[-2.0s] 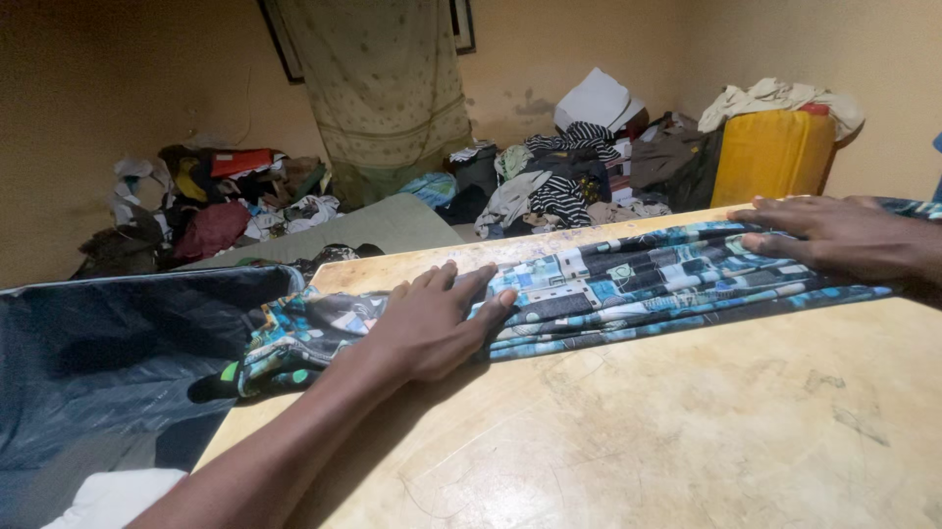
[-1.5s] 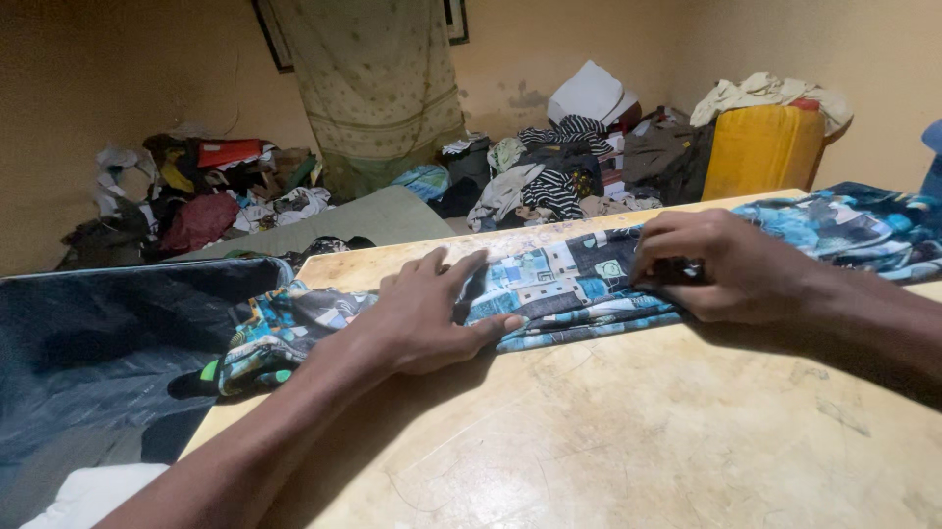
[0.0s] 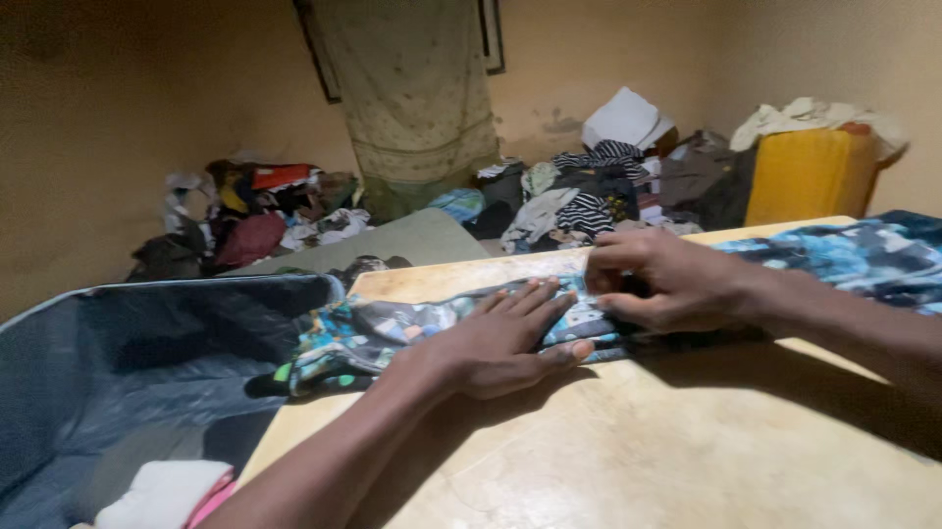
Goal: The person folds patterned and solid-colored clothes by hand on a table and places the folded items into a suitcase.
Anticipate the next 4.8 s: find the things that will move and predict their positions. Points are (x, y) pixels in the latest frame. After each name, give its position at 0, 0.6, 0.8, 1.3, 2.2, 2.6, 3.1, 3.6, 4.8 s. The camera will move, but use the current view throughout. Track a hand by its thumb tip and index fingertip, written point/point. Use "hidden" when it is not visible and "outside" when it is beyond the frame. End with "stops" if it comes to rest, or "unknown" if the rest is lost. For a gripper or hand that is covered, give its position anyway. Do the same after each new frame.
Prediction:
blue and black patterned garment: (596, 316) (551, 321) (553, 323) (590, 309) (634, 305) (635, 305) (629, 309) (624, 304) (693, 306)
left hand: (584, 349)/(565, 290) (395, 331)/(355, 314) (372, 339)/(337, 345) (511, 221)/(517, 235) (518, 254)/(512, 267) (516, 270)/(504, 274) (515, 272)/(504, 275) (517, 275)/(467, 310) (657, 348)/(650, 307)
right hand: (611, 297)/(619, 299) (540, 327)/(506, 288) (539, 327)/(505, 289) (553, 277)/(543, 254) (599, 243)/(609, 260) (611, 250)/(647, 254) (643, 298)/(650, 281) (599, 350)/(583, 304) (643, 262)/(633, 248)

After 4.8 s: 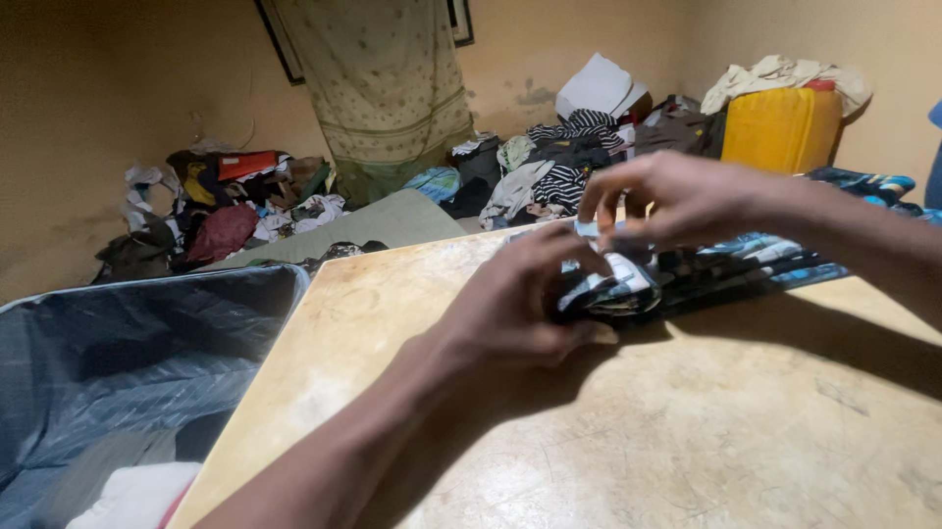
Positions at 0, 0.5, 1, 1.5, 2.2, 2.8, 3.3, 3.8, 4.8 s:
blue and black patterned garment: (648, 276) (608, 279) (582, 269) (565, 305) (576, 278) (573, 274) (578, 276) (608, 276) (604, 257)
left hand: (608, 321)/(604, 279) (510, 237)/(506, 230) (518, 276)/(502, 215) (521, 336)/(535, 253) (521, 269)/(531, 256) (510, 250)/(527, 252) (518, 240)/(533, 260) (554, 240)/(526, 274) (566, 214)/(569, 228)
right hand: (600, 235)/(591, 222) (607, 300)/(595, 253) (616, 297)/(553, 245) (603, 327)/(541, 279) (656, 276)/(665, 273) (681, 288)/(675, 286) (657, 216)/(641, 202) (647, 198)/(638, 179) (630, 215)/(588, 205)

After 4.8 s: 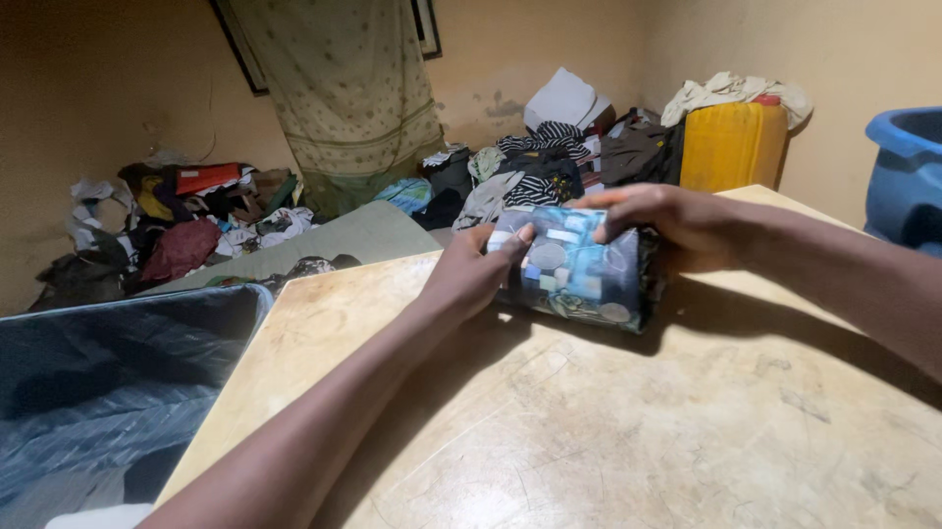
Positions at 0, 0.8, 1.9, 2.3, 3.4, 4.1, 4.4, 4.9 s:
blue and black patterned garment: (574, 269) (496, 264) outside outside outside outside hidden hidden
left hand: (535, 227)/(539, 240) (453, 236)/(444, 264) outside outside outside outside/(3, 505) (343, 347)/(345, 331) (609, 231)/(596, 209)
right hand: (598, 228)/(557, 217) (481, 236)/(479, 220) outside outside outside outside (358, 336)/(355, 326) (605, 215)/(611, 216)

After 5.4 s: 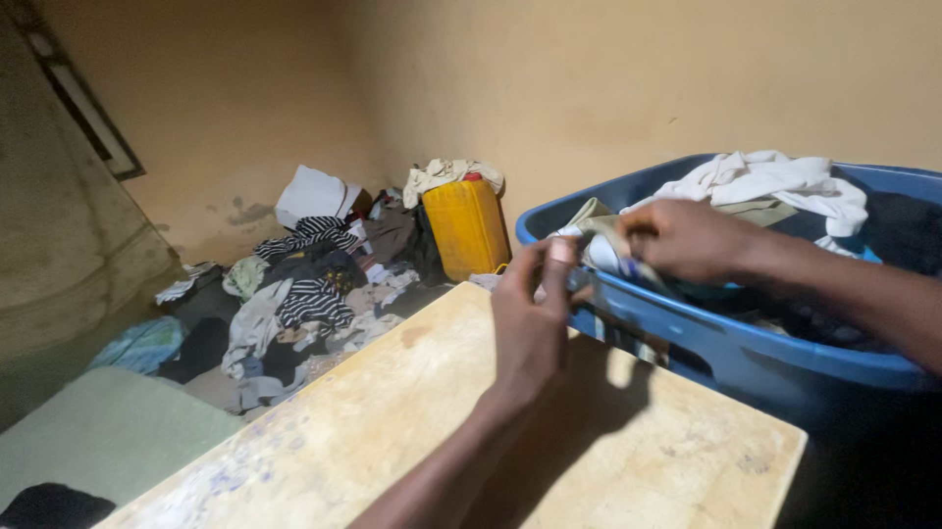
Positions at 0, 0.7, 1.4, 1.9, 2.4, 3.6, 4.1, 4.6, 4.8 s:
pale olive garment with blue lettering: (662, 232) (595, 271) (392, 355) outside (333, 503) (378, 448) (328, 463) (335, 499) (335, 503)
left hand: (576, 255)/(581, 246) (425, 351)/(449, 354) (284, 443)/(214, 416) (79, 501)/(126, 464) (235, 454)/(263, 434) (339, 461)/(286, 417) (67, 415)/(151, 398) (217, 452)/(206, 428) (303, 465)/(277, 440)
right hand: (632, 270)/(636, 268) (411, 510)/(408, 509) (310, 409)/(335, 421) (394, 375)/(398, 381) (348, 304)/(343, 335) (425, 278)/(390, 261) (424, 274)/(416, 277) (420, 321)/(399, 308) (346, 413)/(354, 348)

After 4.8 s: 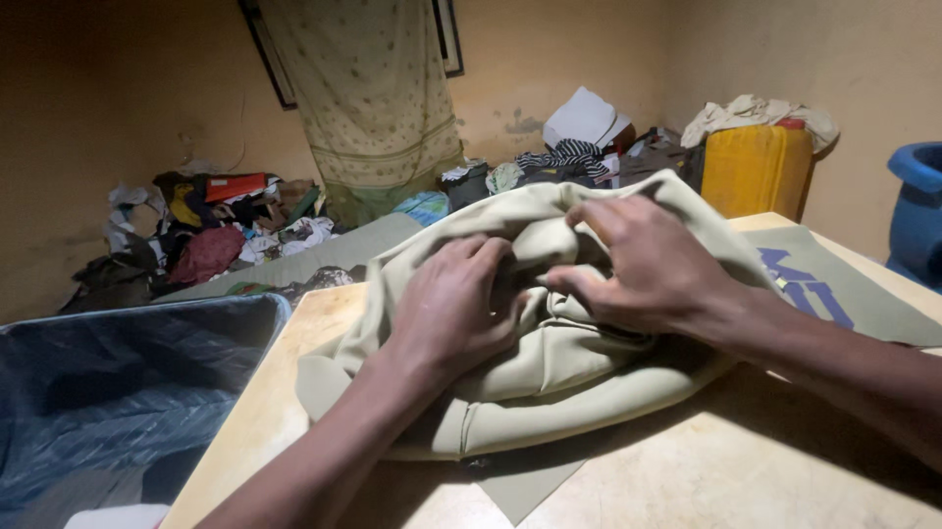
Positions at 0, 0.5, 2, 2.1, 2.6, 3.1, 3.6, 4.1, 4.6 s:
pale olive garment with blue lettering: (552, 331) (552, 314) (597, 330) (583, 332) (534, 256) (599, 284) (585, 258) (602, 271) (585, 270)
left hand: (518, 302)/(502, 276) (424, 245)/(427, 243) (515, 251)/(546, 265) (483, 235)/(522, 241) (416, 169)/(493, 209) (685, 309)/(720, 332) (571, 262)/(539, 260) (590, 250)/(648, 292) (592, 240)/(616, 277)
right hand: (557, 277)/(577, 226) (659, 190)/(656, 199) (600, 194)/(614, 168) (590, 279)/(573, 244) (627, 265)/(641, 240) (596, 237)/(575, 239) (614, 246)/(598, 233) (595, 263)/(571, 240) (601, 295)/(572, 265)

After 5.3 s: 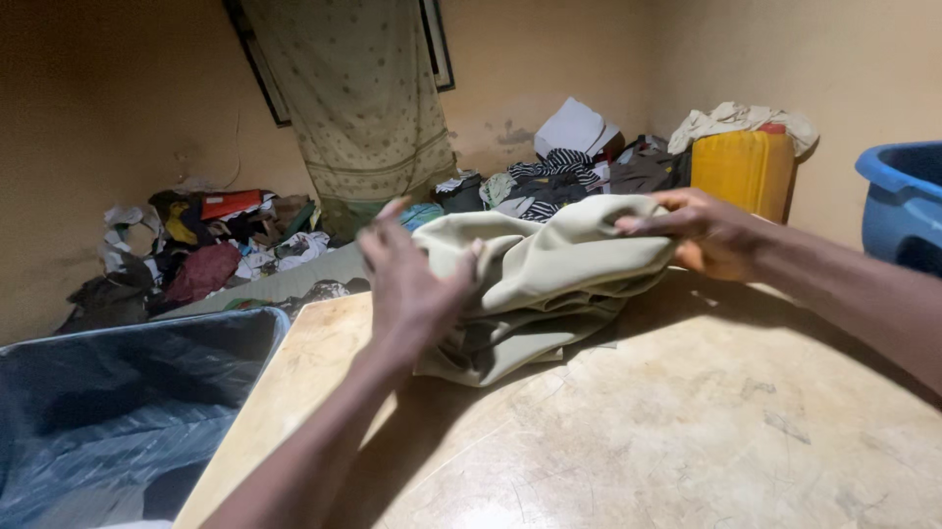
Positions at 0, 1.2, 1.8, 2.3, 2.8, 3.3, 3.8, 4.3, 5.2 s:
pale olive garment with blue lettering: (537, 279) (577, 312) (619, 294) (603, 319) (594, 316) (569, 297) (573, 300) (574, 303) (579, 309)
left hand: (473, 242)/(404, 201) (464, 233)/(417, 215) (646, 379)/(665, 333) (454, 212)/(524, 249) (459, 242)/(486, 221) (568, 336)/(611, 338) (570, 260)/(609, 271) (393, 227)/(454, 247) (565, 257)/(505, 269)
right hand: (630, 227)/(614, 227) (653, 324)/(605, 324) (600, 246)/(580, 224) (552, 320)/(553, 330) (556, 220)/(542, 220) (544, 295)/(529, 288) (533, 305)/(523, 294) (582, 231)/(549, 213) (581, 217)/(531, 192)

